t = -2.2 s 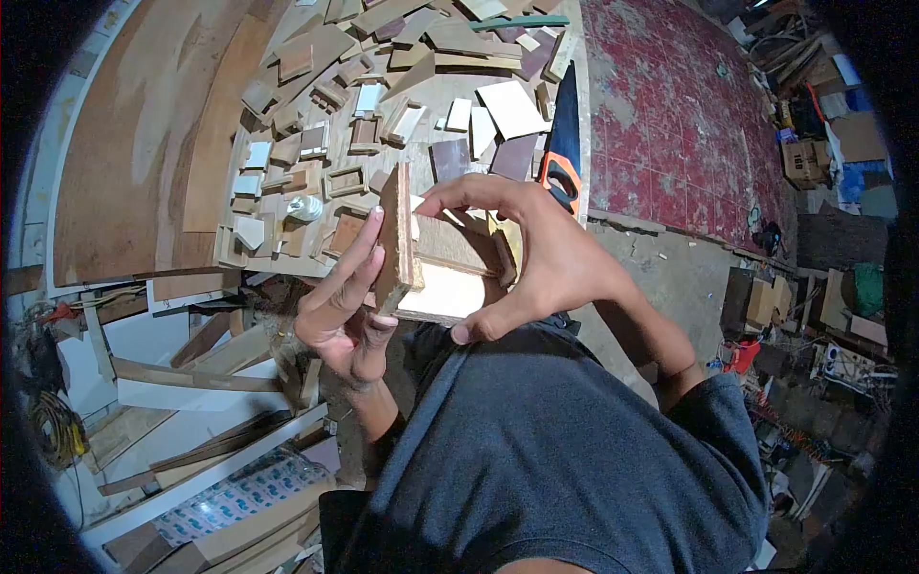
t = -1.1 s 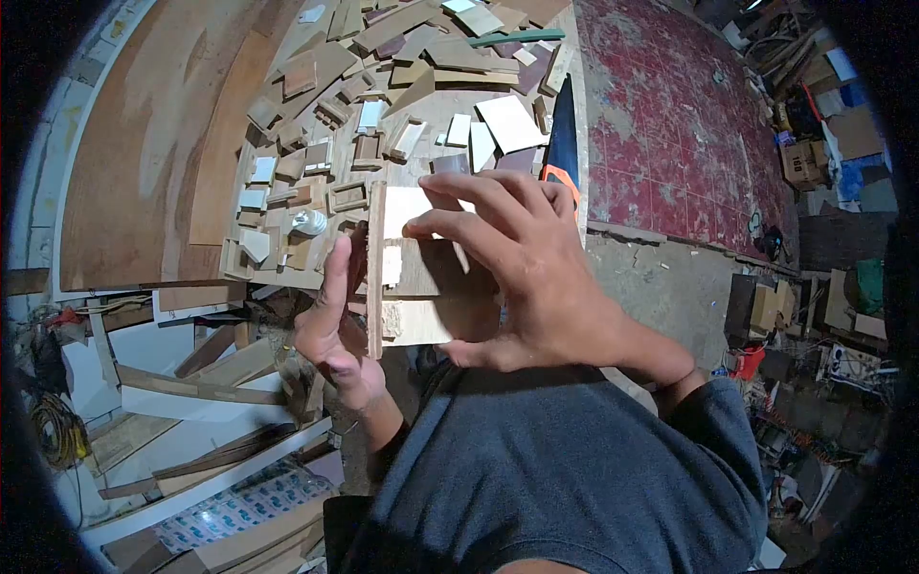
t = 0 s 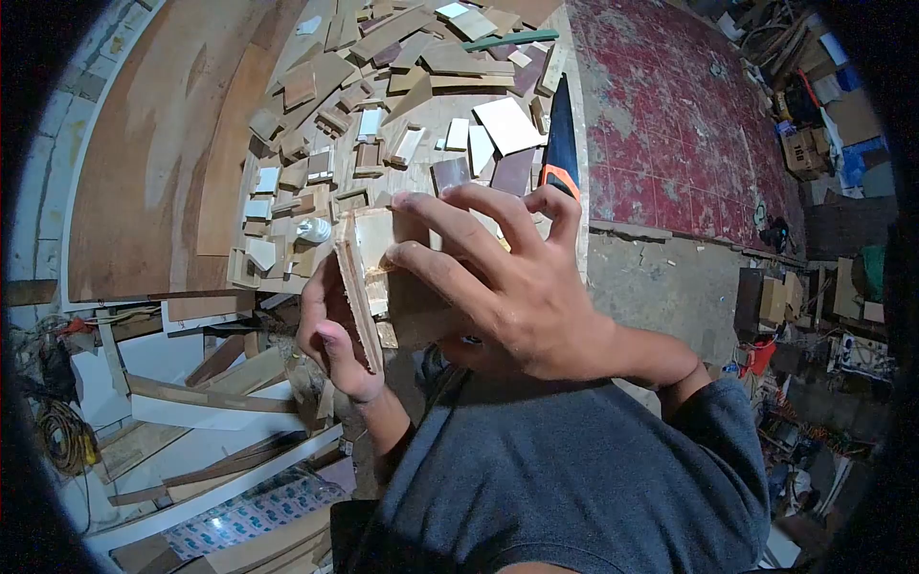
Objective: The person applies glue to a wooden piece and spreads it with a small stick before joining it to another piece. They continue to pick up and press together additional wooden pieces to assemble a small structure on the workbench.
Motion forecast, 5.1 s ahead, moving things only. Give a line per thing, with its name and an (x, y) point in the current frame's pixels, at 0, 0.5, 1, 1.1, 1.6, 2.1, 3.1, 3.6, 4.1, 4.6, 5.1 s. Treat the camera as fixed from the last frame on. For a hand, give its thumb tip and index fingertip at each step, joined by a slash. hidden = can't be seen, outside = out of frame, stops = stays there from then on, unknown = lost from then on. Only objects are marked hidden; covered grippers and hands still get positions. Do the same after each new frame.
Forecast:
small wooden box assembly: (402, 284) (403, 295) (427, 298) (432, 294) (433, 276) (425, 265) (423, 264) (414, 265) (414, 280) (392, 265) (337, 216)
left hand: (309, 329)/(323, 250) (340, 339)/(323, 272) (348, 302)/(370, 248) (349, 293)/(372, 249) (357, 262)/(387, 237) (402, 344)/(359, 254) (425, 320)/(369, 252) (391, 315)/(359, 264) (439, 343)/(348, 251) (403, 366)/(331, 238) (345, 281)/(305, 209)
right hand: (454, 298)/(423, 253) (461, 320)/(418, 278) (479, 351)/(425, 262) (481, 352)/(426, 260) (469, 333)/(433, 240) (464, 321)/(439, 231) (458, 326)/(426, 238) (452, 334)/(426, 226) (466, 360)/(415, 243) (445, 344)/(404, 225) (379, 283)/(358, 189)

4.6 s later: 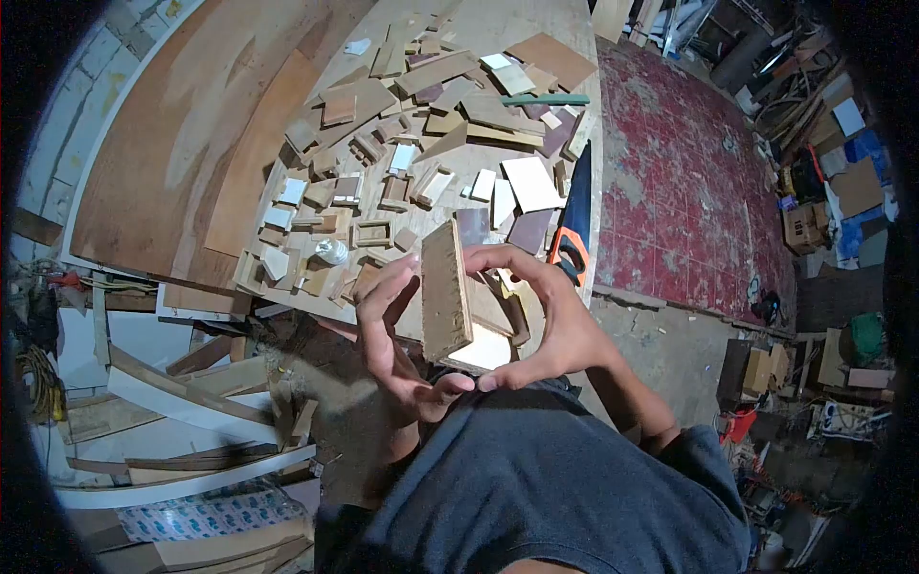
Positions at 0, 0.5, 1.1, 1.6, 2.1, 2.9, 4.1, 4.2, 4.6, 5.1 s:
small wooden box assembly: (462, 304) (421, 258) (380, 124) (370, 101) (373, 98) (372, 102) stops
left hand: (467, 391)/(404, 269) (409, 311)/(368, 234) (303, 267)/(282, 266) (341, 369)/(332, 368) (380, 396)/(360, 405) (396, 402)/(384, 405) (402, 375)/(392, 369) (400, 366)/(393, 363) (399, 370)/(400, 373) (424, 360)/(425, 362)
right hand: (491, 378)/(471, 271) (431, 317)/(421, 227) (364, 142)/(383, 111) (357, 113)/(379, 90) (360, 110)/(385, 87) (362, 114)/(383, 92) (373, 102)/(386, 92) (391, 110)/(399, 101) (472, 216)/(475, 217) (552, 271)/(555, 269)

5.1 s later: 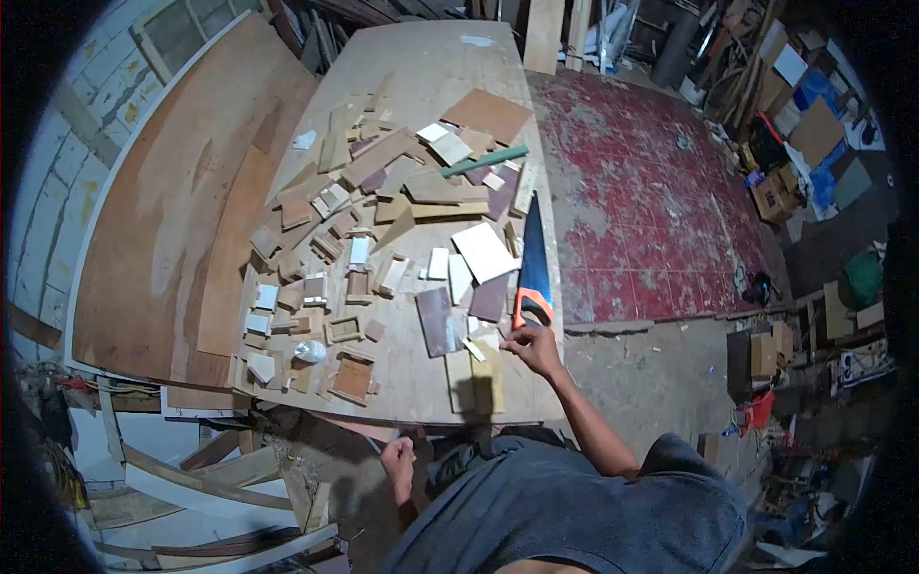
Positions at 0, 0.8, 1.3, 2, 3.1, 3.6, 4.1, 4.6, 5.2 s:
square plywood piece: hidden hidden hidden hidden (366, 133) (341, 173) (417, 291) (418, 385) (397, 405)
left hand: (407, 441)/(409, 442) (471, 433)/(473, 436) (419, 385)/(418, 390) (407, 344)/(402, 340) (399, 325)/(391, 321) (399, 324)/(396, 326) (399, 334)/(404, 331) (407, 382)/(416, 383) (389, 404)/(397, 407)
right hand: (504, 343)/(509, 340) (545, 337)/(547, 333) (483, 337)/(483, 332) (389, 163)/(399, 161) (371, 124)/(374, 114) (347, 157)/(344, 173) (433, 303)/(429, 278) (450, 386)/(455, 366) (443, 335)/(458, 326)

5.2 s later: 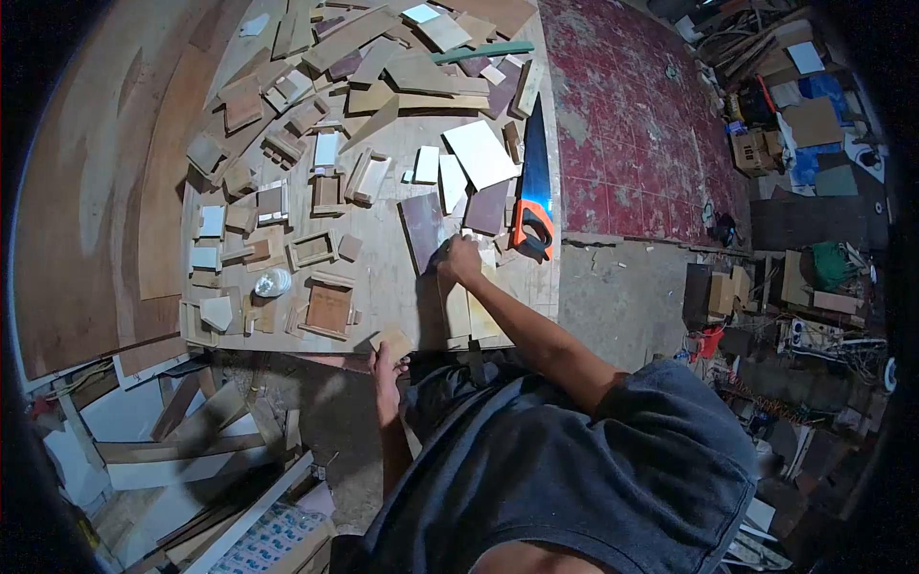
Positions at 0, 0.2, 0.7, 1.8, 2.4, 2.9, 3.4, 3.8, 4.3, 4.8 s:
square plywood piece: (392, 343) (393, 337) (393, 337) (398, 358) (441, 370) (487, 397) (478, 397) (468, 391) (530, 383) (561, 369)
small white wooden strip: (467, 267) (467, 267) (467, 267) (473, 261) (469, 318) (484, 358) (474, 357) (463, 351) (516, 335) (546, 325)
glossy purple rectangular board: (422, 231) (405, 230) stops
left hand: (383, 344)/(391, 344) (383, 336)/(390, 337) (385, 337)/(389, 334) (393, 360)/(393, 354) (436, 370)/(439, 363) (484, 392)/(486, 381) (476, 397)/(476, 385) (467, 390)/(467, 380) (526, 377)/(525, 366) (554, 355)/(555, 350)
right hand: (439, 253)/(454, 243) (413, 259)/(429, 253) (437, 179)/(417, 159) (484, 268)/(487, 267) (494, 329)/(490, 328) (519, 370)/(512, 359) (506, 371)/(501, 361) (496, 365)/(495, 356) (558, 347)/(554, 338) (589, 338)/(582, 327)

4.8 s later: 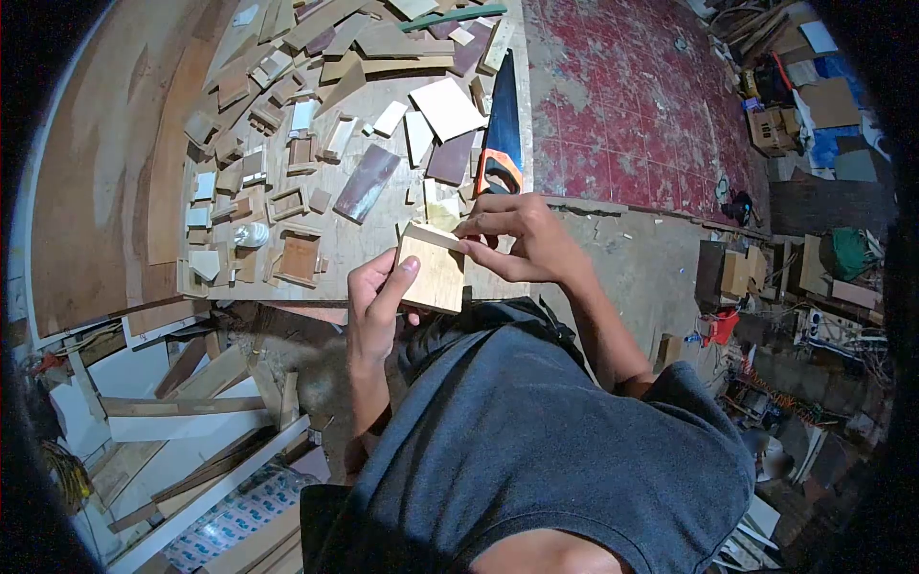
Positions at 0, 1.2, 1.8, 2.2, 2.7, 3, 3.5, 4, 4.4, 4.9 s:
square plywood piece: (432, 277) (454, 293) (447, 304) (448, 309) (442, 318) (416, 306) (365, 314) (359, 318) (358, 323) (371, 322)
small white wooden strip: (434, 237) (462, 256) (452, 267) (452, 274) (448, 290) (475, 260) (483, 231) stops
small tan wood scrap: (466, 200) (466, 200) (466, 200) (466, 200) (466, 200) (466, 200) (466, 200) (466, 200) (466, 200) (458, 165)
left hand: (413, 255)/(432, 258) (431, 279)/(452, 275) (423, 293)/(443, 285) (425, 300)/(442, 292) (424, 310)/(440, 302) (404, 308)/(413, 304) (357, 321)/(361, 312) (352, 325)/(355, 315) (351, 330)/(354, 321) (365, 328)/(367, 319)
right hand: (474, 247)/(467, 234) (494, 263)/(487, 251) (484, 271)/(479, 261) (483, 273)/(478, 266) (479, 292)/(474, 282) (487, 265)/(487, 266) (488, 233)/(491, 221) (475, 224)/(477, 219) (491, 205)/(487, 186) (453, 168)/(464, 159)

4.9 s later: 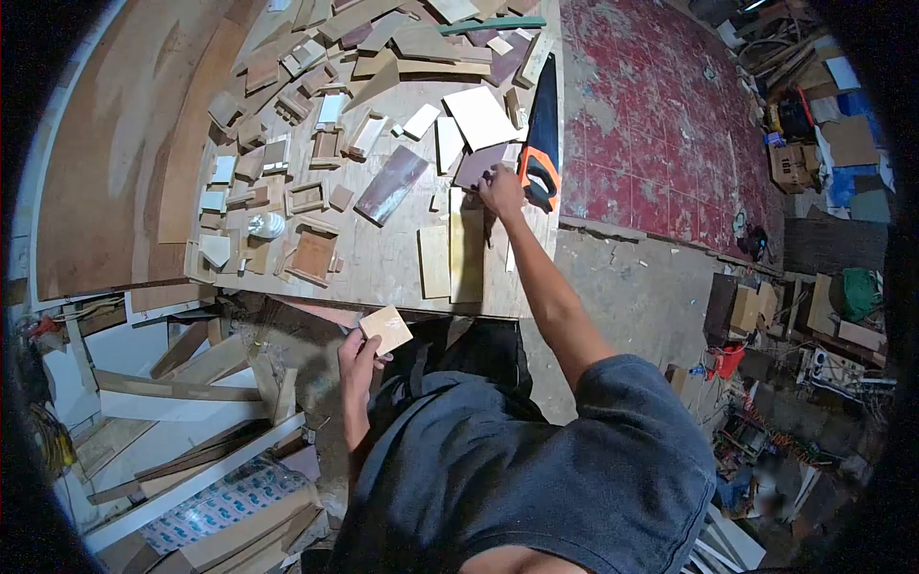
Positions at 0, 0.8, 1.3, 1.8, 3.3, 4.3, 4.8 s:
square plywood piece: (385, 330) (374, 335) (378, 299) (364, 271) (373, 283) (386, 258) (386, 258)
white wedge-shaped board: (449, 142) (447, 142) (478, 155) (499, 173) stops
long yellow-stained board: (467, 247) (467, 247) (467, 247) (467, 247) (469, 258) (454, 262) (481, 270)
small tan wood scrap: (488, 177) (503, 201) (498, 211) (493, 221) (483, 195) (553, 213) (551, 243)
left hand: (379, 336)/(381, 326) (367, 345)/(372, 340) (371, 306)/(375, 301) (364, 284)/(365, 275) (372, 288)/(373, 282) (367, 270)/(366, 262) (386, 273)/(369, 267)
right hand: (483, 179)/(495, 170) (437, 172)/(452, 182) (505, 171)/(488, 186) (496, 207)/(491, 229) (470, 205)/(491, 213) (547, 207)/(543, 227) (546, 237)/(548, 256)

